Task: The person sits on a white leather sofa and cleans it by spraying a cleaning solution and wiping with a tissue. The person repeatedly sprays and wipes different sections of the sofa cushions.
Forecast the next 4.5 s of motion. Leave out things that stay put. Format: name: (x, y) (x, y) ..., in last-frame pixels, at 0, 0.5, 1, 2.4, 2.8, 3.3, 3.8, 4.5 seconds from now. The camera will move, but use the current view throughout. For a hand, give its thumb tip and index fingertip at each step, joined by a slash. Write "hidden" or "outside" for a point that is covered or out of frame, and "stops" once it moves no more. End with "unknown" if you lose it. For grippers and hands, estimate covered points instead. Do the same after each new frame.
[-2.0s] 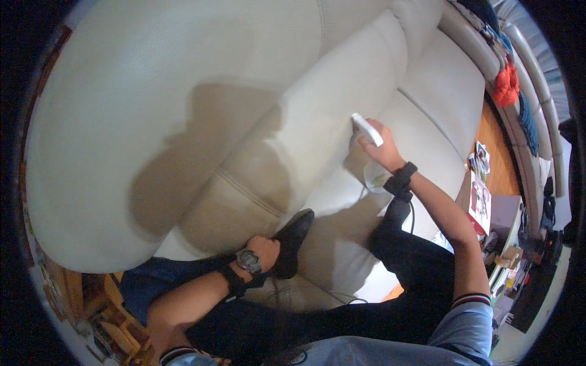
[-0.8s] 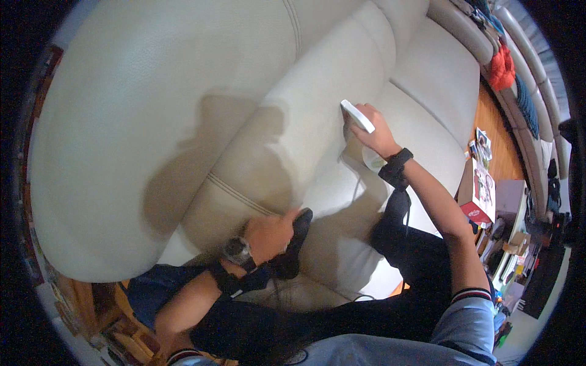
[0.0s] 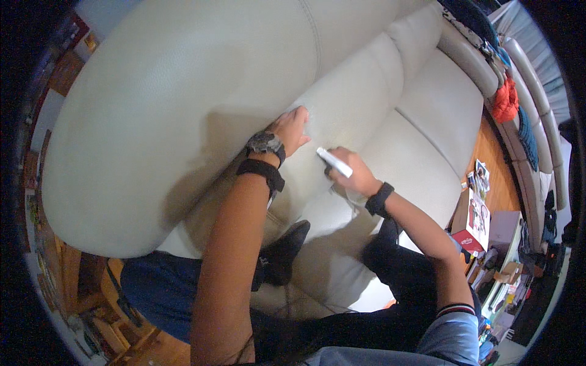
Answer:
white spray bottle: (348, 181) (352, 179) (358, 184) (371, 168) (365, 165) (361, 163) (357, 169) (363, 165)
left hand: (307, 139)/(303, 115) (304, 153)/(300, 123) stops
right hand: (333, 170)/(332, 160) (340, 164)/(340, 151) (337, 158)/(336, 151) (358, 139)/(360, 130) (350, 138)/(352, 128) (345, 140)/(346, 127) (350, 141)/(353, 125) (349, 141)/(351, 133)

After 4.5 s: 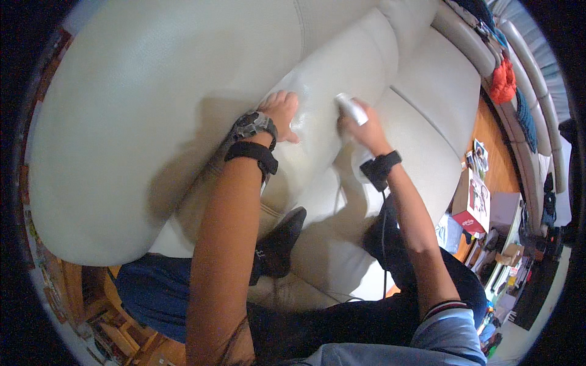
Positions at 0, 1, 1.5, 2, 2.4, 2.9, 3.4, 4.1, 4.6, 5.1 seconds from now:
white spray bottle: (359, 146) (347, 140) (337, 142) (342, 152) (327, 202) (308, 251) (296, 261) (309, 281) stops
crumpled white tissue: hidden hidden hidden hidden hidden (249, 220) (250, 212) (263, 218) (263, 209) (263, 197)
left hand: (293, 139)/(290, 109) (292, 138)/(289, 109) (294, 138)/(291, 108) (296, 137)/(296, 103) (304, 165)/(301, 155) (263, 226)/(248, 211) (266, 215)/(252, 200) (263, 214)/(257, 202) (263, 216)/(256, 197) (256, 204)/(253, 191)
right hand: (342, 122)/(344, 114) (329, 122)/(328, 112) (323, 121)/(321, 111) (330, 126)/(330, 115) (319, 173)/(327, 159) (299, 215)/(303, 200) (289, 261)/(277, 234) (283, 232)/(274, 222) (267, 223)/(262, 198) (277, 198)/(279, 193)

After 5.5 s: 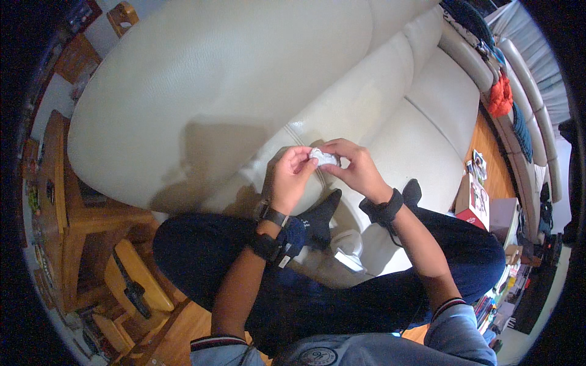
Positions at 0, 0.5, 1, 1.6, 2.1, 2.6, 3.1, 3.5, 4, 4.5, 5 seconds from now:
crumpled white tissue: (323, 157) (332, 93) (314, 156) (316, 144) (346, 92) (325, 156) (355, 116) (332, 116) (351, 138) (335, 185) (325, 167)
left hand: (317, 160)/(311, 149) (305, 161)/(301, 142) (303, 164)/(302, 145) (307, 172)/(306, 169) (310, 171)/(307, 171) (303, 174)/(315, 158) (309, 156)/(319, 138) (314, 158)/(323, 143) (306, 161)/(320, 147) (308, 166)/(322, 153) (304, 167)/(319, 152)
right hand: (327, 167)/(324, 149) (333, 95)/(336, 89) (324, 162)/(317, 154) (326, 154)/(319, 144) (356, 104)/(353, 96) (337, 165)/(329, 157) (358, 124)/(355, 117) (341, 125)/(334, 117) (354, 143)/(351, 135) (332, 194)/(334, 191) (325, 165)/(324, 164)

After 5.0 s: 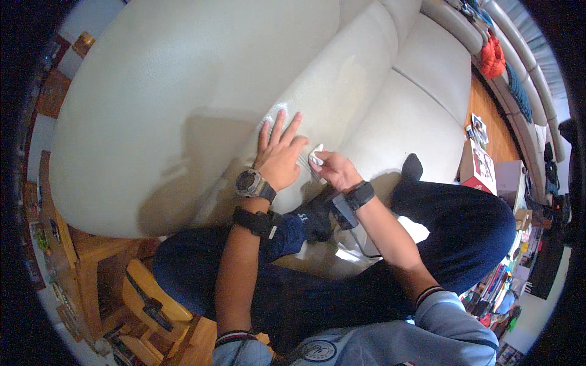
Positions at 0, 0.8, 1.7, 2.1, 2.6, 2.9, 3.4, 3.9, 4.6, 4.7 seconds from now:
crumpled white tissue: (316, 156) (336, 159) (342, 125) (312, 143) (334, 141) (320, 150) (314, 160) (325, 118) (299, 130) (298, 126)
left hand: (291, 162)/(304, 144) (291, 157)/(298, 135) (281, 148)/(295, 119) (283, 149)/(290, 130) (282, 148)/(294, 117) (282, 147)/(291, 123) (283, 148)/(290, 130) (285, 146)/(287, 106) (290, 138)/(290, 120) (289, 134)/(287, 120)
right hand: (315, 153)/(313, 153) (333, 156)/(333, 152) (337, 129)/(338, 121) (314, 152)/(310, 143) (335, 144)/(333, 136) (322, 156)/(320, 148) (317, 161)/(312, 156) (332, 121)/(326, 108) (307, 137)/(302, 128) (308, 135)/(302, 126)

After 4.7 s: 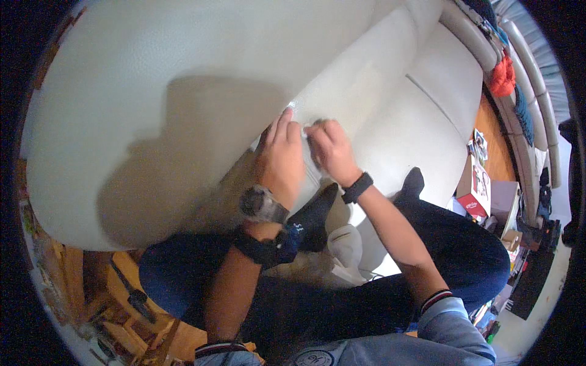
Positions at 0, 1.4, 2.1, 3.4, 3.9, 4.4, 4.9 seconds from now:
crumpled white tissue: (305, 131) (328, 108) (333, 119) (353, 78) (352, 60) (361, 61) (351, 111)
left hand: (295, 140)/(295, 124) (297, 154)/(305, 136) (301, 156)/(309, 138) (303, 157)/(314, 136) (303, 160)/(313, 138) (307, 156)/(312, 138) (307, 156)/(311, 138)
right hand: (314, 141)/(310, 131) (336, 116)/(332, 109) (341, 127)/(339, 120) (358, 86)/(358, 79) (357, 65)/(357, 61) (359, 59)/(365, 63) (349, 119)/(356, 111)

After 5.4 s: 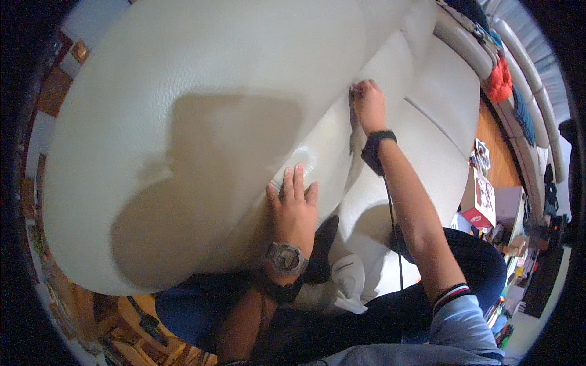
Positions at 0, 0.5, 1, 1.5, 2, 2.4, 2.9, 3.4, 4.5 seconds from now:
crumpled white tissue: (353, 89) (336, 129) (358, 90) (338, 108) (351, 88) (332, 108) (356, 74) (391, 101) (376, 149)
left hand: (306, 201)/(311, 182) (304, 202)/(309, 185) (308, 202)/(309, 189) (304, 209)/(311, 195) (299, 209)/(306, 196) (301, 213)/(312, 197) (304, 206)/(312, 193) (311, 205)/(317, 191) (321, 196)/(320, 184)
right hand: (357, 90)/(356, 89) (340, 137)/(339, 132) (363, 98)/(360, 93) (340, 121)/(340, 115) (355, 94)/(355, 91) (335, 116)/(337, 112) (362, 79)/(360, 75) (383, 100)/(386, 97) (374, 150)/(376, 146)

